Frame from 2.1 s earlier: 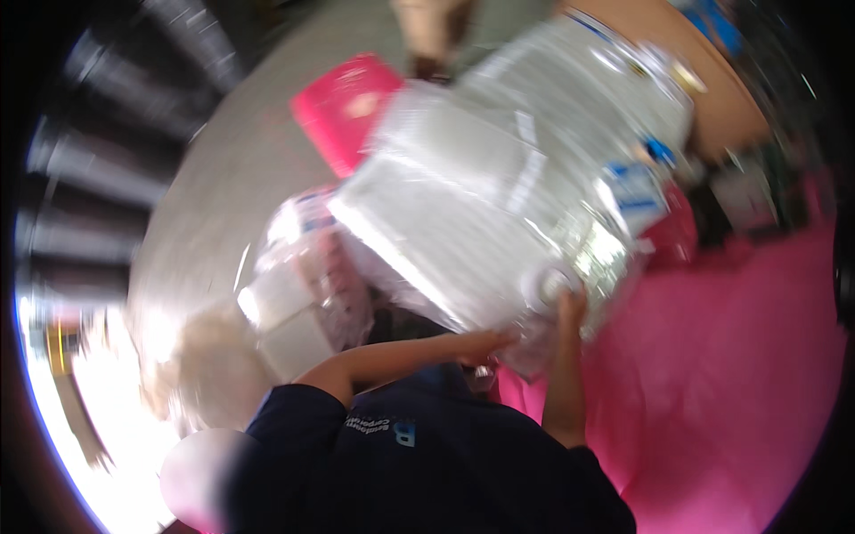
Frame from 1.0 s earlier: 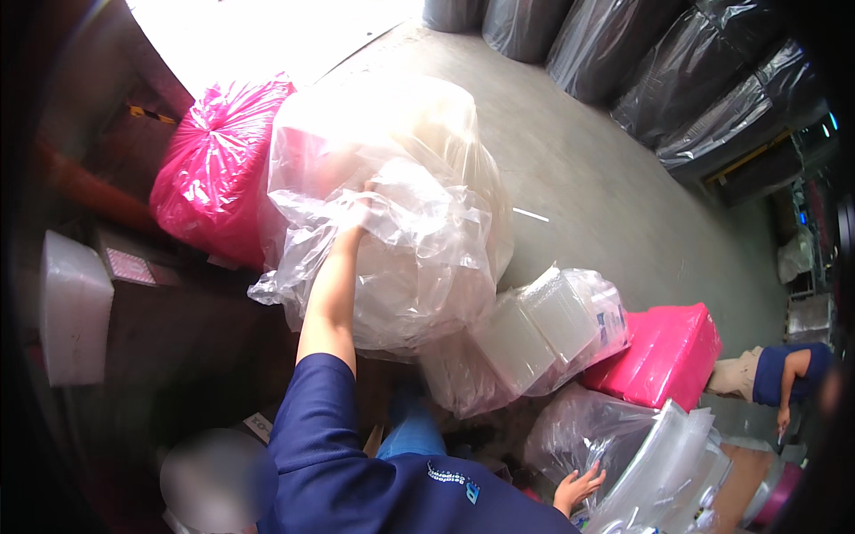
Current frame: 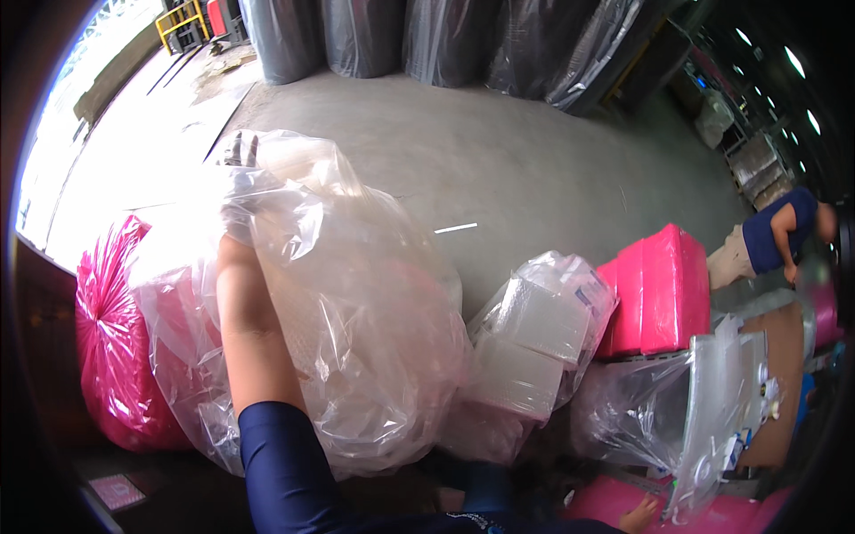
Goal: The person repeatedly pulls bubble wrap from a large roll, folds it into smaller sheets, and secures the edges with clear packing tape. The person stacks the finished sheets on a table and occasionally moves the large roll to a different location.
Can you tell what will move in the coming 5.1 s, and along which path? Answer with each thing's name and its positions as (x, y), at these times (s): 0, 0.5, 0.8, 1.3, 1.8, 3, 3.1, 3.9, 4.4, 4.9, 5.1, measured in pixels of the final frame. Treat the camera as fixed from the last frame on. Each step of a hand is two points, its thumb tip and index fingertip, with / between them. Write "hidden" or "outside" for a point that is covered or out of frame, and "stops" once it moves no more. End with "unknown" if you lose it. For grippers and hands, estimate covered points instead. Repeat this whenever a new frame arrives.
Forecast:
white tape roll: hidden hidden hidden hidden hidden (707, 470) (707, 470) (707, 470) (707, 470) (749, 486) (765, 491)
large clear plastic bag: (314, 307) (312, 312) (299, 330) (304, 339) (302, 360) (597, 313) stops
stack of bubble wrap sheets: hidden hidden hidden hidden (338, 373) (756, 320) (751, 351) (704, 418) (694, 399) (736, 387) (740, 434)
left hand: (275, 203)/(259, 184) (285, 206)/(268, 177) (250, 295)/(232, 243) (327, 302)/(330, 234) (301, 384)/(305, 323) (776, 322)/(744, 274) (766, 341)/(752, 314) (721, 398)/(710, 395) (708, 367)/(697, 368) (745, 359)/(735, 358) (752, 414)/(741, 413)
right hand: (629, 511)/(649, 493) (618, 511)/(637, 489) (606, 501)/(624, 479) (544, 456)/(548, 433) (373, 422)/(394, 305) (717, 437)/(728, 388) (712, 442)/(721, 411) (647, 471)/(638, 466) (678, 464)/(677, 463) (713, 480)/(704, 483) (754, 495)/(746, 500)

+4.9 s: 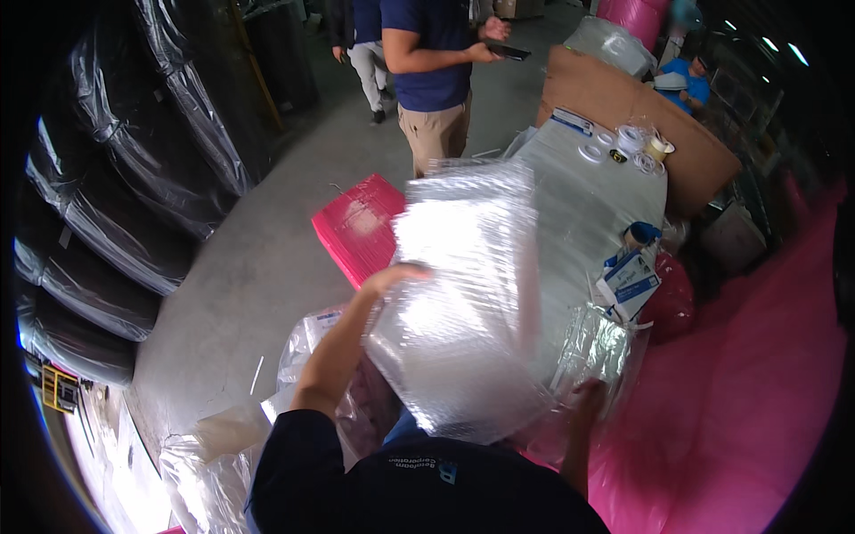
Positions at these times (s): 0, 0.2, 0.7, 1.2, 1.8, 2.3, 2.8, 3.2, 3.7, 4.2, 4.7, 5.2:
white tape roll: (638, 371) (681, 364) (595, 358) (597, 354) (599, 356) (589, 348) (589, 348) (590, 346) (597, 354) (606, 352) (551, 352) hidden
stack of bubble wrap sheets: (461, 300) (541, 328) (577, 366) (569, 361) stops
single bubble wrap sheet: hidden hidden hidden hidden (392, 409) (360, 358) (458, 343) (442, 354) (440, 359) (438, 345) (408, 327) (408, 327)
left hand: (421, 277)/(430, 273) (532, 290)/(531, 287) (544, 315)/(542, 320) (413, 406)/(402, 410) (388, 417)/(389, 418) (364, 376)/(369, 369) (420, 370)/(419, 341) (401, 361)/(407, 323) (428, 352)/(428, 322) (445, 373)/(452, 339) (453, 312)/(461, 328) (439, 302)/(440, 296)
right hand: (588, 376)/(583, 384) (660, 381)/(659, 382) (572, 370)/(587, 361) (588, 370)/(605, 358) (585, 371)/(606, 358) (384, 395)/(399, 353) (480, 372)/(493, 347) (580, 375)/(593, 355) (609, 354)/(625, 343) (620, 350)/(630, 338) (571, 355)/(584, 337) (482, 388)/(482, 366)

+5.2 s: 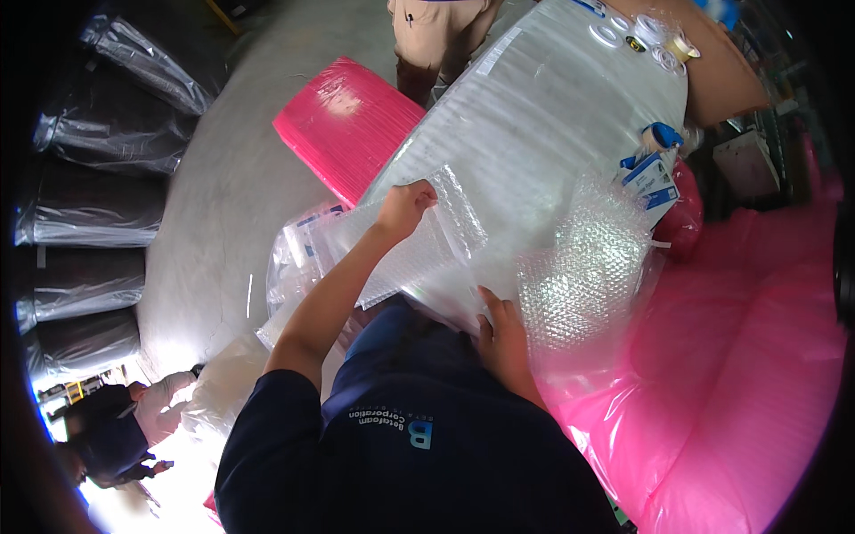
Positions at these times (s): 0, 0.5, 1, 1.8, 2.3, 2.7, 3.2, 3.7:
left hand: (431, 206)/(432, 200) (433, 190)/(436, 189) (433, 188)/(435, 188) (433, 188)/(435, 189) (435, 188)/(436, 189) (436, 189)/(438, 184) (452, 268)/(463, 253) (444, 275)/(459, 259)
right hand: (485, 318)/(485, 293) (475, 310)/(469, 279) (477, 300)/(474, 275) (477, 290)/(474, 274) (479, 290)/(473, 273) (479, 289)/(474, 272) (478, 288)/(473, 272) (471, 291)/(473, 277)

